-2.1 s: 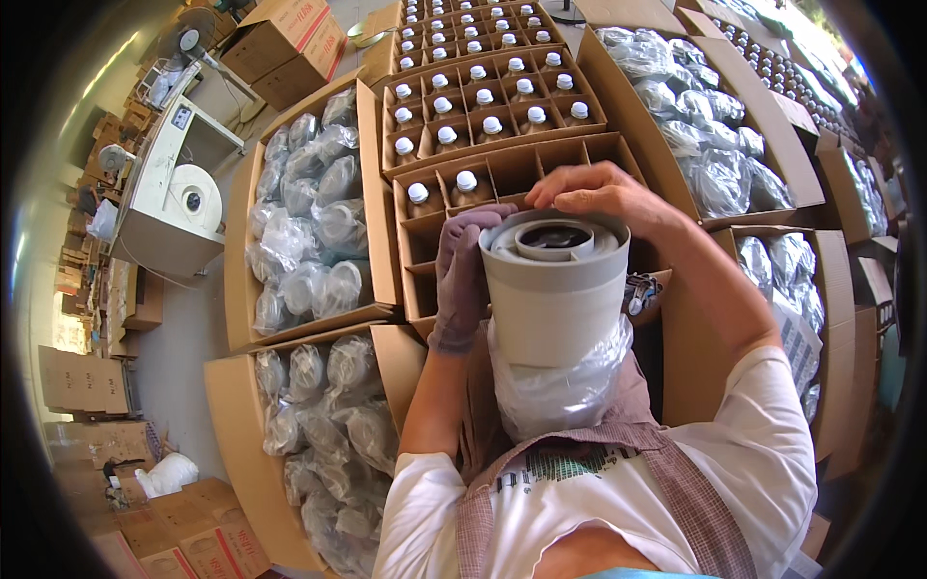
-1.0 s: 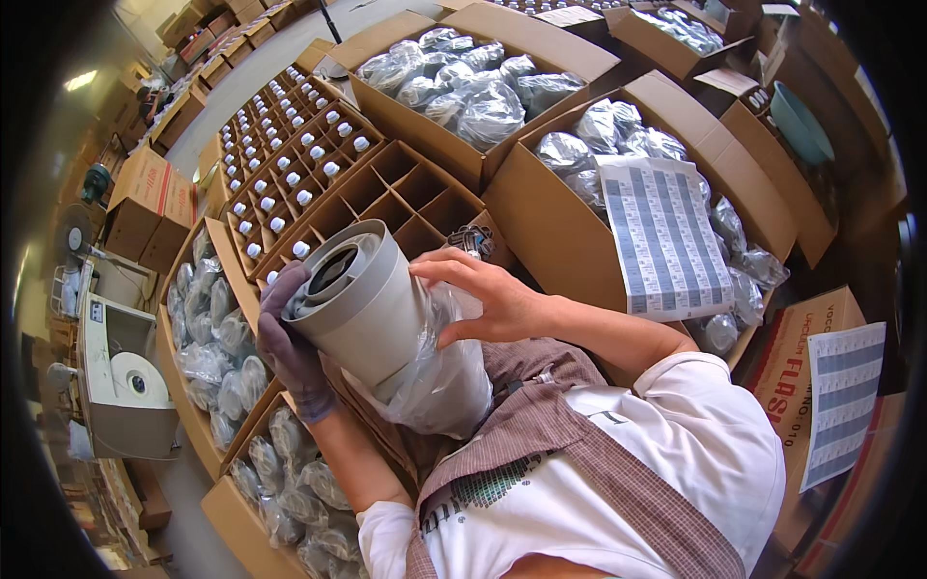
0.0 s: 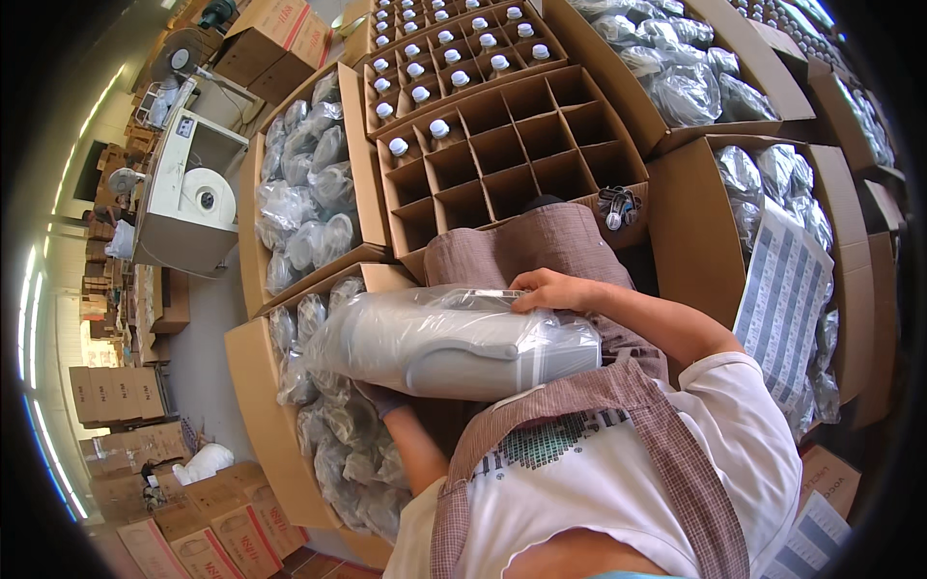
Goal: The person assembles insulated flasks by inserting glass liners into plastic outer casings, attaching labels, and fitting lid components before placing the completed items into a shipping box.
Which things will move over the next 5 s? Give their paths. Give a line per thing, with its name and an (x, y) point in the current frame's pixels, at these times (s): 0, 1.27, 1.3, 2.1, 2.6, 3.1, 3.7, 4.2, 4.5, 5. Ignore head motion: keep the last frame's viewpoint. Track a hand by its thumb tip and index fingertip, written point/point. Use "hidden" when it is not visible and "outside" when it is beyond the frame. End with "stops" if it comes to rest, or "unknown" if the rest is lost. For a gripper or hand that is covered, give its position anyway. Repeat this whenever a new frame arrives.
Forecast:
gray flask in plastic bag: (456, 345) (736, 52) (734, 50) (719, 93) stops
mint green flask casing in plastic bag: hidden hidden hidden hidden (739, 91) (751, 124) (768, 78) (535, 66) (450, 248) (463, 240)
gray threaded flask base cap: hidden hidden hidden hidden hidden hidden hidden (406, 41) (396, 167) (427, 172)
blue and white barcode sticker: hidden hidden hidden hidden hidden hidden hidden hidden (459, 193) (482, 204)
left hand: (348, 358)/(356, 335) (585, 127)/(596, 137) (595, 129)/(606, 139) (633, 152)/(641, 164) (638, 160)/(645, 168) (644, 156)/(649, 164) (629, 158)/(632, 166) (347, 84)/(379, 57) (327, 195)/(371, 175) (445, 277)/(391, 234)
right hand: (513, 308)/(509, 303) (707, 74)/(706, 68) (710, 75)/(709, 69) (685, 100)/(691, 95) (681, 86)/(685, 88) (714, 112)/(717, 116) (764, 63)/(757, 55) (676, 114)/(678, 92) (550, 311)/(559, 288) (541, 261)/(534, 242)

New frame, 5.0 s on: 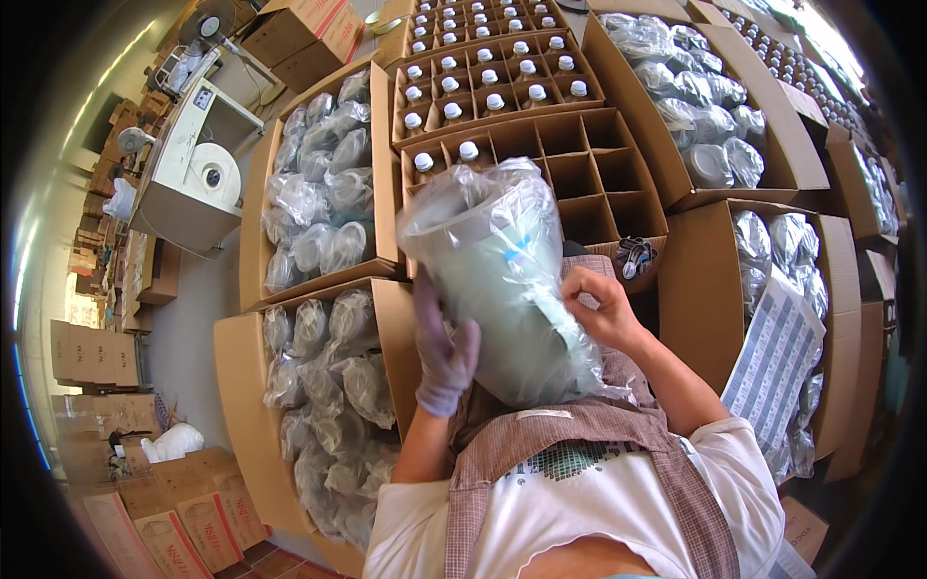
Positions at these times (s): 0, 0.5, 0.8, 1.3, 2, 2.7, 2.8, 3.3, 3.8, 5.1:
mint green flask casing in plastic bag: (500, 287) (519, 301) (534, 297) (530, 300) (521, 304) (520, 303) (521, 302) (525, 300) (522, 301) (534, 288)
gray threaded flask base cap: (466, 207) (487, 212) (517, 201) (524, 196) (532, 196) (533, 197) (535, 195) (536, 196) (531, 198) (508, 202)
blue and white barcode sticker: (517, 249) (521, 273) (550, 259) (559, 249) (550, 253) (560, 258) (561, 258) (568, 261) (566, 254) (645, 246)
left hand: (474, 320)/(421, 265) (423, 189)/(455, 186) (447, 167)/(497, 181) (457, 165)/(496, 182) (461, 159)/(504, 178) (464, 158)/(506, 178) (465, 157)/(506, 177) (464, 158)/(506, 178) (461, 165)/(502, 178) (438, 173)/(489, 187)
right hand: (564, 311)/(561, 292) (597, 412)/(592, 407) (608, 408)/(602, 402) (565, 343)/(574, 317) (571, 255)/(543, 252) (577, 257)/(554, 257) (581, 256)/(559, 257) (553, 264)/(566, 253) (557, 257)/(570, 246) (655, 235)/(657, 233)

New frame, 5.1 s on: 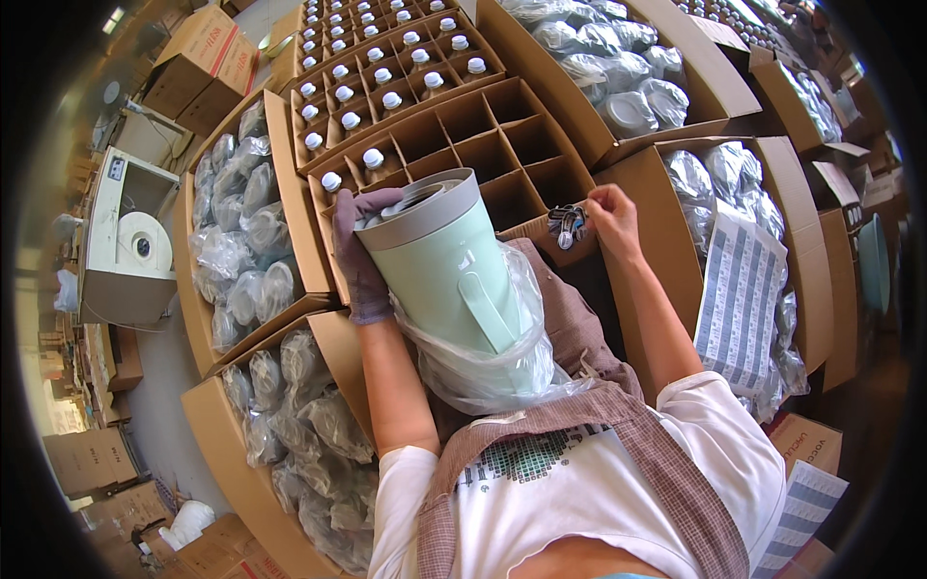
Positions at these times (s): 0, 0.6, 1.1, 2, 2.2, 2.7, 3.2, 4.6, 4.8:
mint green flask casing in plastic bag: (463, 294) (457, 293) (455, 294) (455, 290) (455, 290) (459, 292) (453, 291) (428, 305) (440, 301)
gray threaded flask base cap: (419, 207) (420, 207) (426, 199) (424, 201) (425, 201) (428, 203) (418, 208) (354, 219) (400, 202)
dark brand sticker with round logo: hidden hidden hidden hidden hidden hidden hidden (372, 283) (411, 275)
left hand: (338, 195)/(395, 196) (338, 196)/(394, 196) (345, 189)/(400, 192) (344, 189)/(401, 191) (344, 190)/(400, 192) (346, 191)/(400, 191) (336, 199)/(395, 195) (322, 232)/(331, 228) (377, 200)/(379, 207)
right hand: (586, 201)/(587, 198) (541, 223)/(546, 214) (475, 268)/(486, 254) (475, 267)/(482, 257) (477, 262)/(483, 256) (479, 270)/(484, 266) (564, 216)/(569, 221) (454, 266)/(437, 235) (509, 323)/(491, 308)

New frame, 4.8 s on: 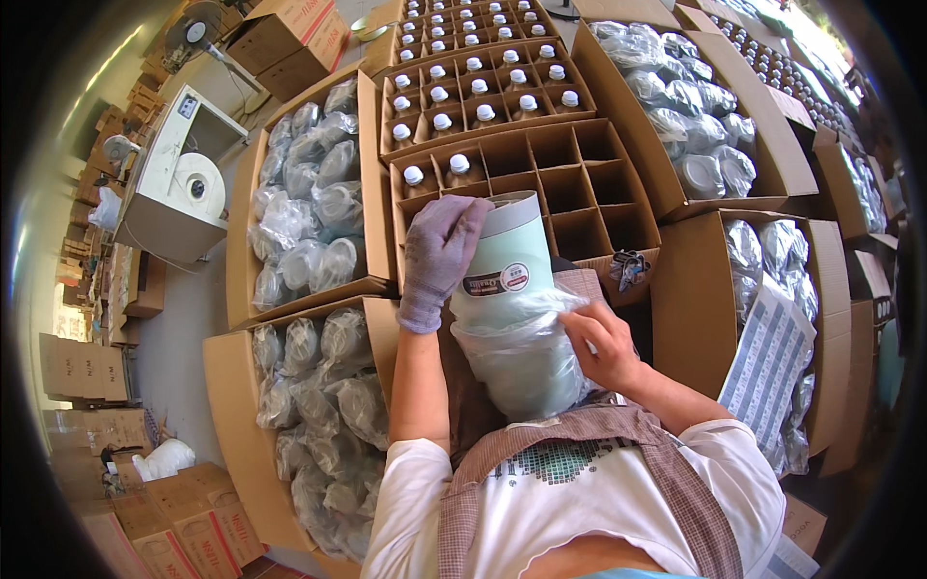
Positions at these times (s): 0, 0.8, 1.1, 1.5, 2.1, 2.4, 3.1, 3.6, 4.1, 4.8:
mint green flask casing in plastic bag: (514, 311) (524, 321) (524, 323) (527, 319) (517, 318) (532, 302) (521, 271) (491, 290) (512, 257) (504, 258)
gray threaded flask base cap: (501, 211) (521, 208) (527, 208) (522, 210) (507, 214) (516, 215) (485, 214) (460, 209) (486, 194) (397, 231)
dark brand sticker with round logo: (495, 281) hidden hidden hidden (617, 192) (632, 260) hidden hidden hidden hidden
left hand: (481, 204)/(479, 211) (509, 176)/(522, 181) (521, 173)/(528, 188) (504, 169)/(522, 196) (486, 186)/(505, 202) (478, 202)/(494, 214) (408, 215)/(448, 206) (382, 197)/(408, 186) (413, 246)/(405, 177) (395, 208)/(420, 205)
right hand: (566, 346)/(556, 329) (531, 274)/(510, 272) (533, 269)/(515, 266) (519, 276)/(520, 272) (634, 187)/(632, 183) (641, 261)/(651, 257) (523, 214)/(510, 202) (519, 216)/(505, 177) (544, 186)/(521, 154) (464, 148)/(465, 135)

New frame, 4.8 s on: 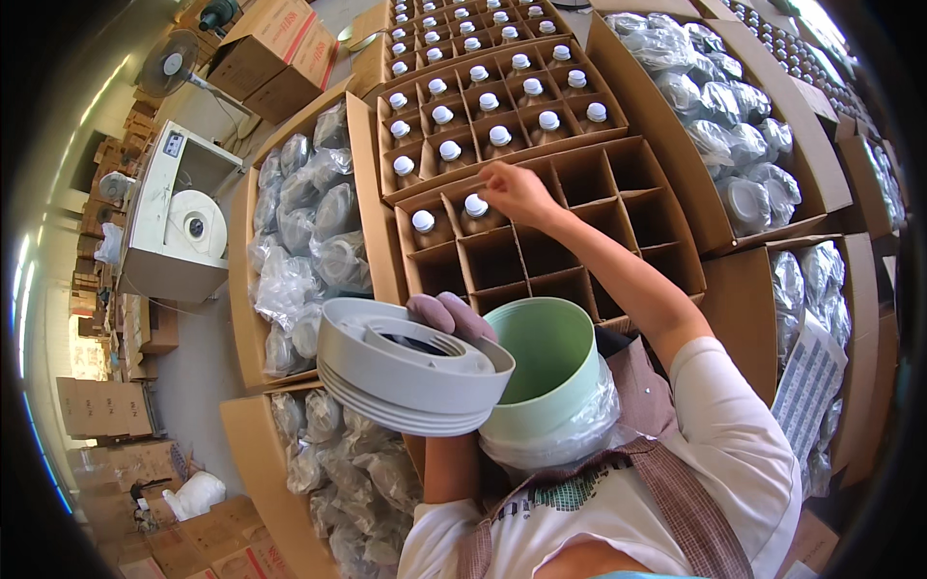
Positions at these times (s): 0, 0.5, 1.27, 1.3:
mint green flask casing in plastic bag: (547, 391) (515, 384) (547, 386) (547, 388)
gray threaded flask base cap: (413, 365) (369, 279) (385, 278) (387, 280)
silver glass liner: (478, 213) (457, 210) (486, 236) (489, 253)
left hand: (406, 336)/(437, 322) (414, 280)/(427, 259) (428, 273)/(466, 228) (426, 277)/(466, 231)
right hand: (479, 194)/(477, 175) (458, 211)/(445, 189) (450, 182)/(438, 125) (456, 202)/(435, 138)

